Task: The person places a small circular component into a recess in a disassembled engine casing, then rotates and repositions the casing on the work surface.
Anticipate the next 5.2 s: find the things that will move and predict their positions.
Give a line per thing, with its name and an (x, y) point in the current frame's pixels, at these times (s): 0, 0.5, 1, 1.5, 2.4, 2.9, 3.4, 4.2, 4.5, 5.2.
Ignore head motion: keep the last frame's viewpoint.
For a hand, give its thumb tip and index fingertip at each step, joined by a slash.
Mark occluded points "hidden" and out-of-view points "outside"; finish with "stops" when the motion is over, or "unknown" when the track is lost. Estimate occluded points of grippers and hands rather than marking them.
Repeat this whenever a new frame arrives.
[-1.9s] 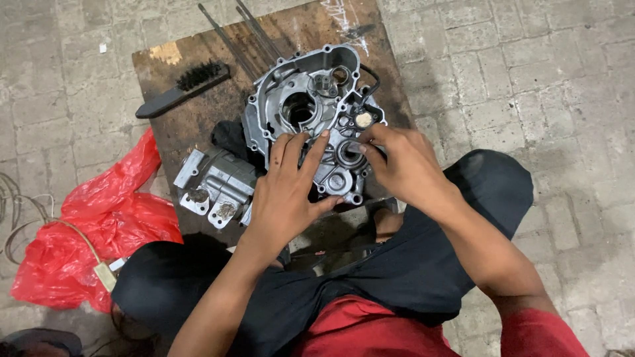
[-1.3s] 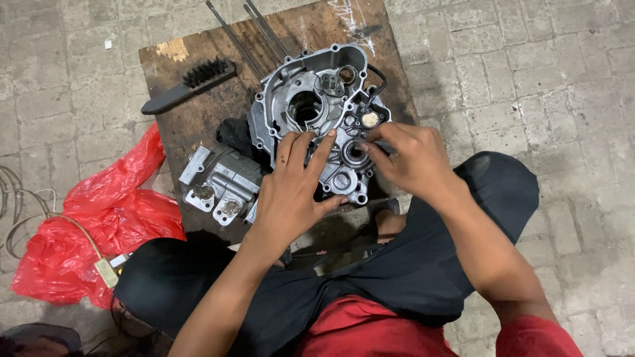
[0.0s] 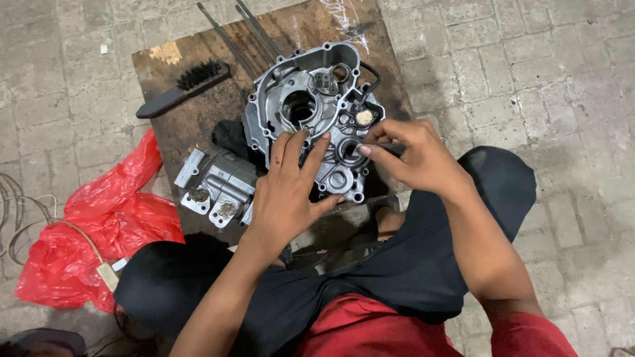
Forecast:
flat dark metal scraper blade: (379, 149) (357, 176) (384, 142) (400, 121) (369, 132) (373, 128) (366, 127) (363, 135) (366, 131) (367, 130)
left hand: (338, 197)/(328, 134) (333, 174)/(324, 166) (329, 172)/(313, 178) (346, 197)/(320, 166) (331, 192)/(323, 142) stops
right hand: (364, 147)/(362, 144) (349, 179)/(341, 172) (377, 145)/(372, 141) (393, 123)/(393, 106) (364, 134)/(351, 132) (368, 134)/(364, 133) (356, 133)/(351, 131) (357, 139)/(352, 139) (361, 133)/(357, 132) (361, 132)/(356, 132)

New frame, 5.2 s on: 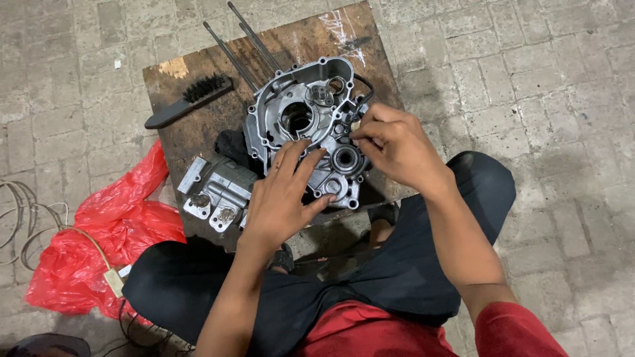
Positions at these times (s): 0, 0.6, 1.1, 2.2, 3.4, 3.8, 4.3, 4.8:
flat dark metal scraper blade: (363, 138) (362, 138) (363, 138) (353, 127) (369, 125) (364, 134) stops
left hand: (330, 196)/(324, 150) (332, 196)/(324, 149) (332, 197)/(324, 150) (333, 198)/(324, 152) (325, 178)/(309, 182) (328, 180)/(310, 183) (327, 181)/(312, 176) (327, 182)/(312, 175)

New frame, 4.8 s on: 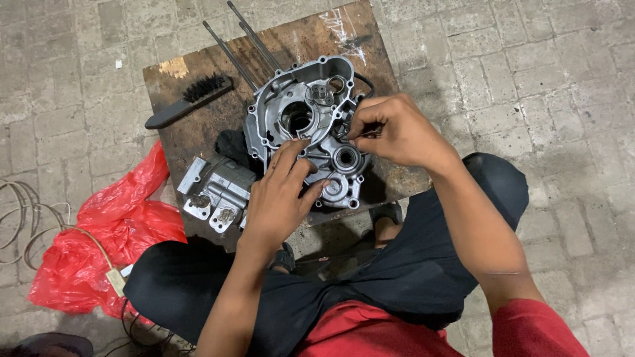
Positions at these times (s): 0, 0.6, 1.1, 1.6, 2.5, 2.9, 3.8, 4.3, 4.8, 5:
silver engine crankcase half: (311, 130) (311, 130) (311, 130) (311, 130) (314, 130) (313, 128) (320, 116) (307, 110) (307, 107) (309, 113)
flat dark metal scraper blade: (364, 133) (362, 137) (360, 133) (352, 115) (352, 111) (372, 102) (365, 93) (380, 108) (363, 120) (356, 124)
left hand: (326, 181)/(311, 174) (325, 179)/(317, 163) (317, 173)/(311, 175) (319, 175)/(309, 177) (343, 196)/(319, 150) (333, 190)/(323, 158) (312, 176)/(317, 156) (285, 160)/(288, 132) (314, 170)/(299, 111) (316, 180)/(301, 112)
right hand: (361, 143)/(352, 141) (347, 152)/(346, 142) (350, 151)/(351, 142) (350, 115)/(343, 125) (342, 116)/(329, 115) (357, 103)/(350, 94) (367, 89)/(365, 92) (380, 109)/(386, 111) (357, 128)/(352, 124) (344, 126)/(337, 126)

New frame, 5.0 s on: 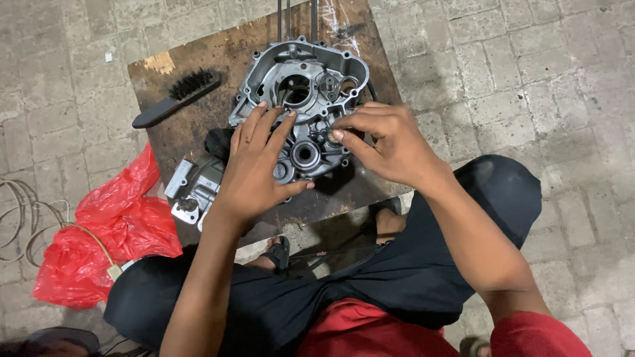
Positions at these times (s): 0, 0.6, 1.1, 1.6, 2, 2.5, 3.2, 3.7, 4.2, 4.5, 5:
flat dark metal scraper blade: (349, 129) (344, 136) (347, 128) (341, 130) (337, 133) (335, 133) (337, 138) (349, 141) (334, 147) (344, 158) (343, 168)
left hand: (310, 185)/(293, 114) (311, 182)/(296, 118) (311, 182)/(296, 120) (310, 184)/(296, 123) (312, 184)/(298, 124) stops
right hand: (337, 131)/(330, 131) (337, 141)/(331, 141) (338, 135)/(332, 131) (343, 138)/(338, 138) (339, 135)/(331, 136) (337, 137)/(327, 133) (338, 135)/(326, 134) (340, 145)/(331, 149) (340, 144)/(332, 151) (341, 161)/(341, 164) (344, 172)/(328, 162)

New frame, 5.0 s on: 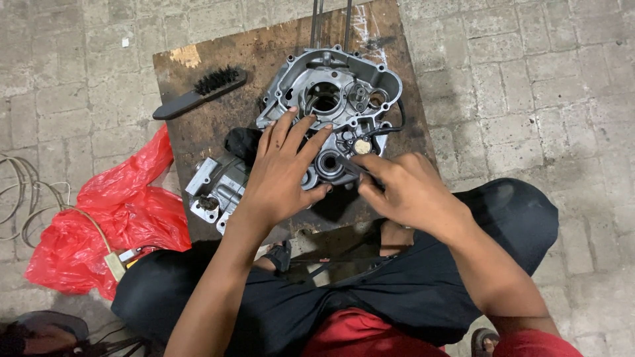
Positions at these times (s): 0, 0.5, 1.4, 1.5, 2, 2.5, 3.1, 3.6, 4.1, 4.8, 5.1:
flat dark metal scraper blade: (367, 175) (365, 173) (366, 172) (366, 171) (364, 171) (363, 165) (359, 160) (349, 147) (334, 141) (336, 135) (339, 135)
right hand: (368, 179)/(352, 167) (367, 181)/(353, 164) (369, 177)/(356, 167) (369, 178)/(356, 168) (368, 178)/(356, 167) (367, 173)/(350, 164) (367, 160)/(350, 154) (364, 152)/(360, 148) (347, 146)/(351, 143) (335, 150)/(346, 148) (346, 155)/(349, 151)

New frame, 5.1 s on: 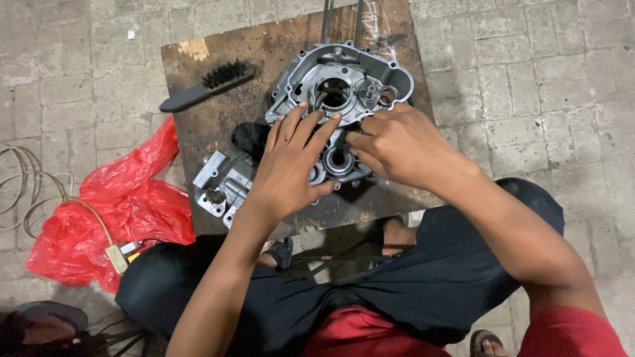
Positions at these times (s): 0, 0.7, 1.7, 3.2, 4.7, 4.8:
flat dark metal scraper blade: (350, 130) (352, 150) (352, 148) (356, 151) (368, 137) (368, 137)
left hand: (333, 184)/(338, 117) (334, 184)/(339, 115) (333, 184)/(338, 116) (332, 184)/(338, 116) (334, 172)/(337, 137) (331, 162)/(332, 143)
right hand: (357, 150)/(360, 146) (362, 157)/(362, 154) (361, 155)/(358, 146) (360, 164)/(363, 151) (378, 145)/(378, 141) (380, 145)/(380, 139)

